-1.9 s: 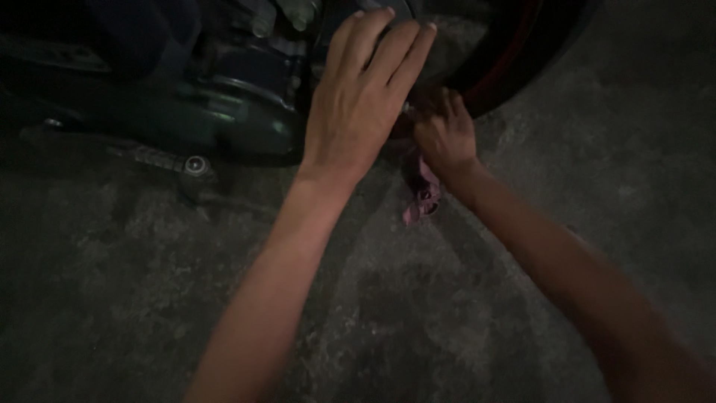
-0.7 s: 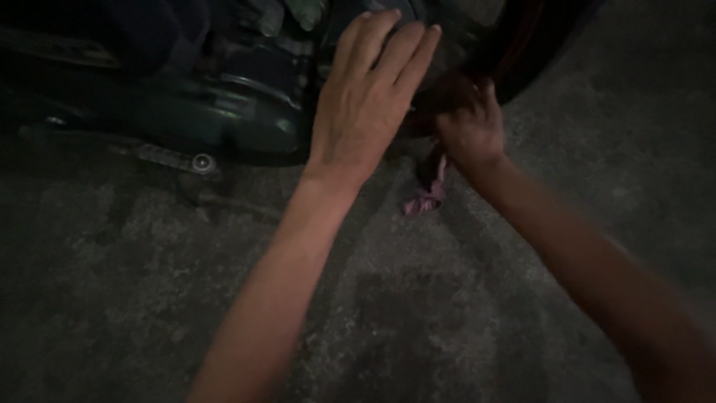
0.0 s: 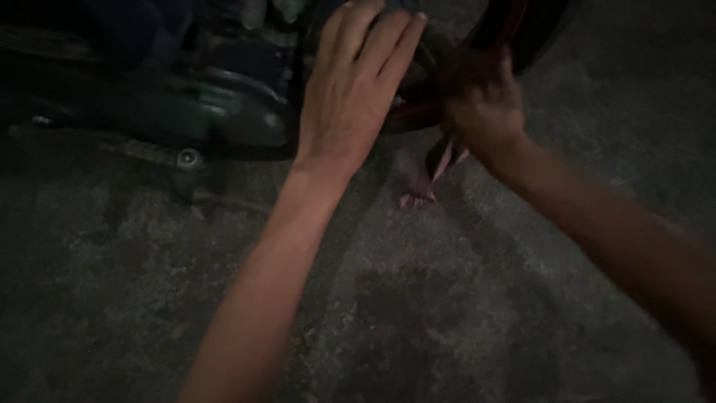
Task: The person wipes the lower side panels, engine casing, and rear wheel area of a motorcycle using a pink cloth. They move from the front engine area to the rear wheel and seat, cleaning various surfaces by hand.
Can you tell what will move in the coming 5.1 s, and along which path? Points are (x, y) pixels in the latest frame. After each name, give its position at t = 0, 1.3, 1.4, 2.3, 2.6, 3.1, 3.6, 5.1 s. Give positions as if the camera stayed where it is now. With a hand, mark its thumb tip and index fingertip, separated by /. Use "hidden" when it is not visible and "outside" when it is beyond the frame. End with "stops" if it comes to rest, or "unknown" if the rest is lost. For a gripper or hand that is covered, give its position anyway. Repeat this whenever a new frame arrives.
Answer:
pink cloth: (445, 159) (427, 172) (424, 179) (434, 170) (422, 179) (430, 170) (420, 180) (435, 167)
right hand: (461, 105)/(454, 83) (431, 116)/(426, 91) (420, 117)/(413, 87) (448, 114)/(446, 91) (419, 135)/(418, 109) (456, 114)/(452, 94) (433, 122)/(431, 102) (449, 122)/(456, 84)

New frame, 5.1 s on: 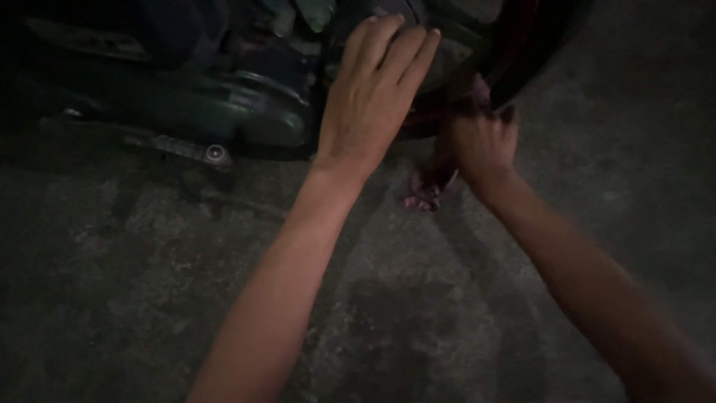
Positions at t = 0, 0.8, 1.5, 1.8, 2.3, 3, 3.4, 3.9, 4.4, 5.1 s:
pink cloth: (439, 174) (437, 170) (463, 157) (449, 155) (563, 122) (675, 99) outside hidden outside outside
left hand: (395, 68)/(425, 29) (399, 71)/(428, 28) (400, 70)/(427, 33) (401, 70)/(432, 25) (393, 97)/(421, 37) (472, 59)/(419, 35) unknown
right hand: (453, 131)/(462, 96) (455, 130)/(455, 100) (466, 88)/(474, 76) (465, 119)/(477, 137) (607, 115)/(605, 136) outside outside unknown

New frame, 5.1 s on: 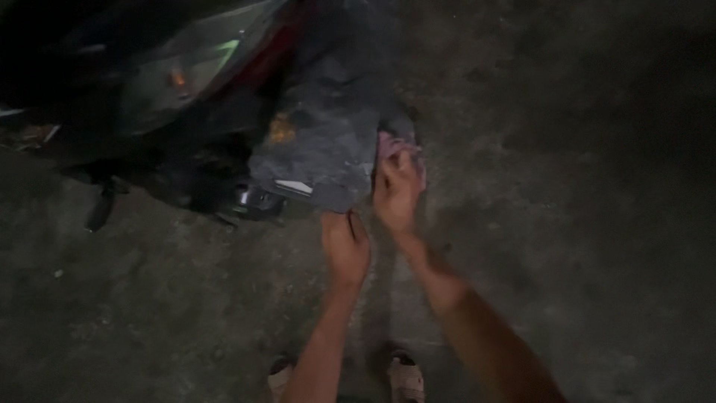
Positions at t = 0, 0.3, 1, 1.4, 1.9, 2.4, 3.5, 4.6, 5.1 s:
pink cloth: (397, 149) (392, 134) (394, 137) (395, 144) (383, 193) (387, 148) (411, 143) (409, 109) (472, 201)
left hand: (351, 212)/(350, 195) (364, 213)/(362, 187) (341, 147)/(321, 88) (333, 163)/(285, 115) (305, 156)/(289, 120) (305, 165)/(290, 116) (413, 180)/(384, 156) (430, 188)/(406, 172) (506, 204)/(445, 220)
right hand: (383, 164)/(380, 162) (400, 126)/(396, 113) (384, 155)/(382, 137) (375, 160)/(371, 153) (384, 128)/(379, 114) (396, 128)/(390, 122) (404, 109)/(392, 100) (401, 149)/(390, 138) (468, 187)/(461, 181)

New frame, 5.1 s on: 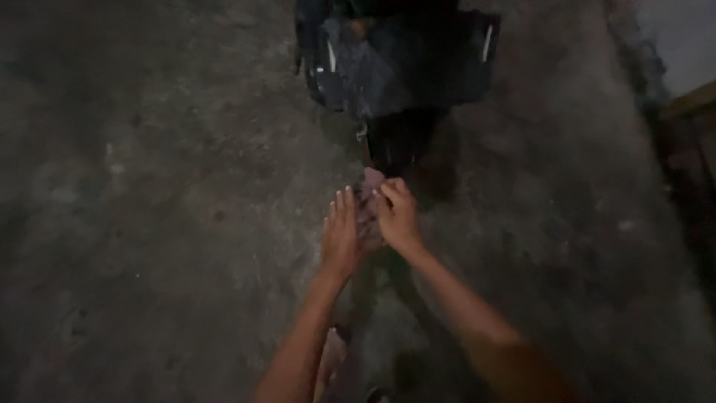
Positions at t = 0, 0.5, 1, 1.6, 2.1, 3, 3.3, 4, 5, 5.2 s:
pink cloth: (369, 205) (429, 212) (582, 201) (699, 73) (715, 9) outside outside outside outside outside
left hand: (379, 239)/(347, 189) (384, 243)/(383, 221) (511, 252)/(503, 229) outside/(675, 27) outside outside outside outside outside outside
right hand: (379, 196)/(381, 191) (473, 195)/(461, 181) (704, 138)/(668, 140) outside (673, 91)/(649, 55) outside outside outside outside outside

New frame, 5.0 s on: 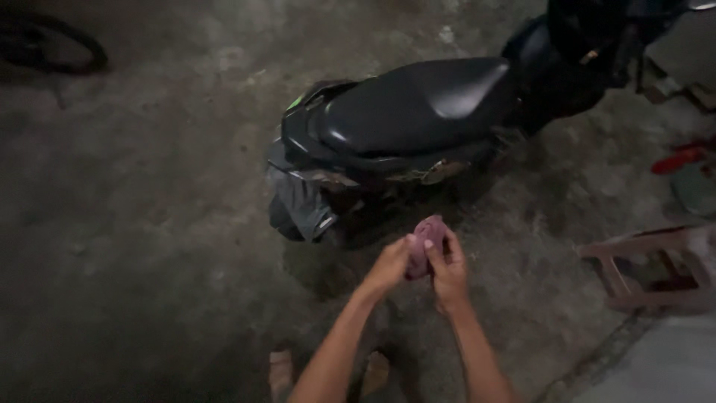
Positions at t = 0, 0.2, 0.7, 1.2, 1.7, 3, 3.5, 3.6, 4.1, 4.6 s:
pink cloth: (424, 242) (421, 230) (346, 215) (352, 210) (326, 171) (281, 153) (298, 194) (308, 212) (387, 190) (381, 203)
left hand: (406, 234)/(421, 241) (411, 238)/(418, 238) (314, 201)/(305, 164) (285, 196)/(288, 159) (286, 199)/(284, 161) (266, 194)/(261, 191) (253, 193)/(238, 173) (264, 186)/(248, 160) (327, 175)/(328, 144) (353, 178)/(344, 148)
right hand: (430, 243)/(432, 227) (425, 234)/(427, 215) (360, 200)/(358, 177) (366, 202)/(369, 180) (328, 197)/(320, 169) (280, 180)/(277, 162) (314, 199)/(313, 170) (309, 171)/(309, 139) (400, 182)/(409, 164) (399, 189)/(413, 174)

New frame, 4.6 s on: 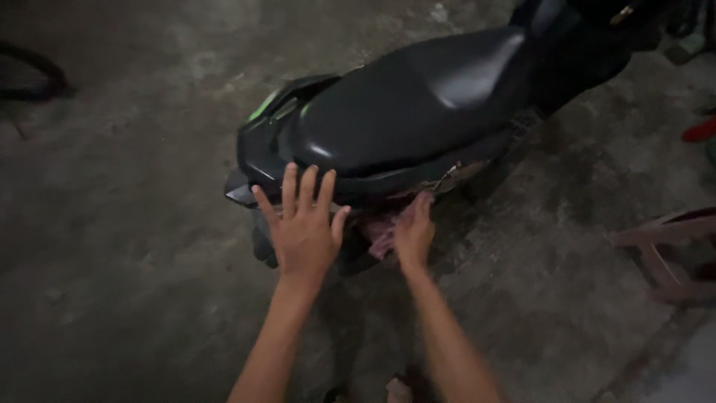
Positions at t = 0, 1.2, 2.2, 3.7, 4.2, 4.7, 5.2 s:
pink cloth: (386, 227) (444, 203) (387, 205) (369, 271) (403, 211) (450, 182) (467, 195)
left hand: (346, 209)/(328, 172) (369, 203)/(333, 171) (356, 197)/(337, 169) (354, 196)/(341, 172) (359, 196)/(337, 167) (357, 189)/(330, 165) (354, 191)/(322, 170)
right hand: (408, 207)/(423, 187) (471, 170)/(463, 152) (376, 223)/(377, 198) (340, 239)/(330, 221) (414, 211)/(411, 197) (447, 189)/(462, 170) (479, 163)/(471, 142)

